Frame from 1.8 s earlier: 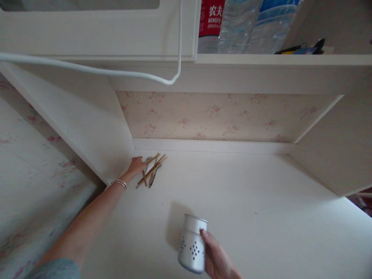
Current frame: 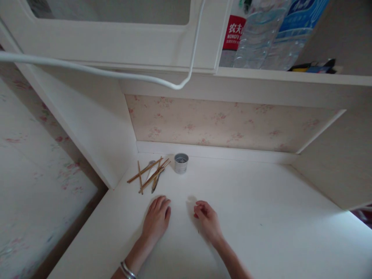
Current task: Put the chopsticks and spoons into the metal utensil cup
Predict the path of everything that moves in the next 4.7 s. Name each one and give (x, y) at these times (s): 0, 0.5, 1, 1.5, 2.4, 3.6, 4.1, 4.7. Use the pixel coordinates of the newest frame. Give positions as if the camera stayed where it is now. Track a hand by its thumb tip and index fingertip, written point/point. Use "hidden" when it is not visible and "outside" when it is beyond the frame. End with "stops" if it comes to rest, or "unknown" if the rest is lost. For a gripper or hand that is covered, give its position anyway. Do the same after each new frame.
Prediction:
long thin metal spoon: (145, 169) (145, 169) (145, 169) (145, 169) (145, 169) (145, 169) (145, 169) (145, 178)
left hand: (169, 208)/(172, 202) (190, 216)/(199, 208) (190, 216)/(199, 208) (192, 215)/(199, 209) (192, 216)/(198, 209) (191, 216)/(199, 209) (184, 207)/(191, 202) (164, 173)/(160, 164)
right hand: (196, 206)/(195, 204) (193, 218)/(190, 218) (191, 222)/(187, 226) stops

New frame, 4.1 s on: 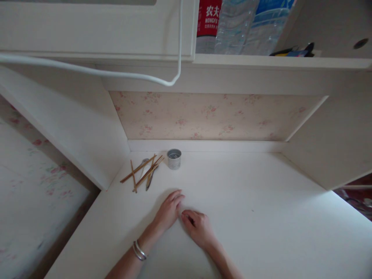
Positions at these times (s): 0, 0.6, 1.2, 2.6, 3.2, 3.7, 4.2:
perforated metal utensil cup: (174, 159) (174, 159) (174, 159) (181, 157) (203, 203) stops
light wooden chopstick: (134, 176) (133, 174) (136, 189) (133, 223) stops
brown wooden chopstick: (138, 168) (138, 168) (141, 188) (142, 205) stops
dark brown wooden chopstick: (148, 173) (148, 172) (152, 189) (153, 211) stops
long thin metal spoon: (138, 167) (139, 177) (139, 186) (138, 205) stops
metal spoon with wide handle: (150, 178) (150, 178) (153, 199) (160, 215) stops
left hand: (178, 202)/(185, 196) (157, 170)/(153, 162) (158, 189)/(156, 180) (181, 230)/(187, 230) (186, 227)/(190, 231) (170, 208)/(172, 209) (164, 205)/(164, 206)
right hand: (184, 216)/(180, 217) (183, 215)/(182, 219) (183, 214)/(182, 220) (184, 163)/(185, 161) (209, 211)/(207, 207) (207, 218)/(205, 206) (221, 215)/(221, 210)

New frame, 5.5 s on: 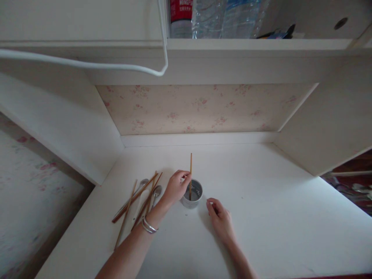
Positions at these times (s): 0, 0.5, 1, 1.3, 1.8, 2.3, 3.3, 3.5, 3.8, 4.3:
light wooden chopstick: (126, 214) (126, 214) (126, 214) (125, 216) (125, 213) (190, 167) (192, 180) stops
left hand: (191, 175)/(192, 174) (197, 208)/(184, 179) unknown
right hand: (208, 204)/(206, 203) (205, 208)/(205, 204) (133, 208)/(132, 208) (121, 211)/(127, 208) (124, 211)/(125, 201) (185, 168)/(185, 166) (190, 179)/(187, 181) (193, 183)/(192, 176) (187, 211)/(197, 182) (186, 210)/(194, 190)

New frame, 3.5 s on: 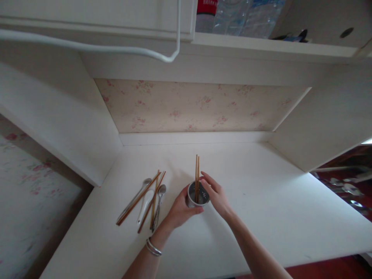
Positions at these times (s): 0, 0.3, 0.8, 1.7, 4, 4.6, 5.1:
brown wooden chopstick: (139, 198) (139, 198) (139, 198) (143, 187) (200, 179) hidden hidden
left hand: (205, 211)/(198, 184) (206, 209)/(201, 186) (163, 200)/(164, 196) (149, 187)/(146, 191) (207, 207)/(196, 178) (209, 212)/(201, 186) (200, 213)/(194, 187)
right hand: (203, 181)/(200, 174) (198, 209)/(205, 180) (194, 208)/(201, 187) (196, 208)/(201, 186) (196, 208)/(200, 187) (208, 197)/(211, 182) (149, 187)/(150, 185)

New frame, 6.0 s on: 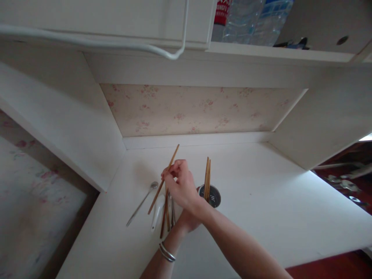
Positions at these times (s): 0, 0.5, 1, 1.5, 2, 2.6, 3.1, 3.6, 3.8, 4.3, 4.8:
brown wooden chopstick: (164, 179) (231, 170) (214, 180) (210, 181) (210, 180) hidden hidden hidden hidden hidden hidden
dark brown wooden chopstick: (164, 210) (164, 210) (164, 210) (164, 210) (164, 210) (166, 202) (168, 197) (196, 163) (203, 174) (205, 179) (207, 179)
left hand: (209, 207)/(204, 188) (218, 216)/(208, 188) (218, 216)/(208, 188) (218, 216)/(208, 187) (219, 213)/(213, 190) (171, 197)/(168, 200) (170, 188)/(168, 194) (200, 165)/(196, 161) (206, 174)/(204, 172) (206, 182)/(207, 185) (207, 182)/(207, 187)
right hand: (168, 172)/(172, 168) (237, 163)/(235, 162) (216, 172)/(212, 174) (211, 176)/(207, 174) (205, 211)/(213, 185) (205, 210)/(211, 188) stops

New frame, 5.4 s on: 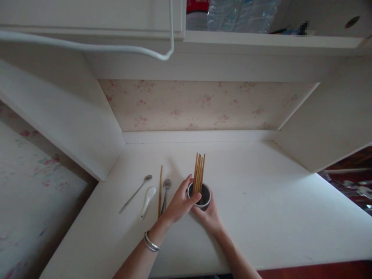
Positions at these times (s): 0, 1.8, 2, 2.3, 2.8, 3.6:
light wooden chopstick: (160, 192) (151, 173) (162, 167) (206, 161) (200, 177) (199, 178)
right hand: (192, 204)/(200, 184) (156, 174)/(156, 160) (170, 170)/(173, 157) (213, 160)/(213, 159) (203, 175)/(199, 178) (201, 178)/(197, 180)

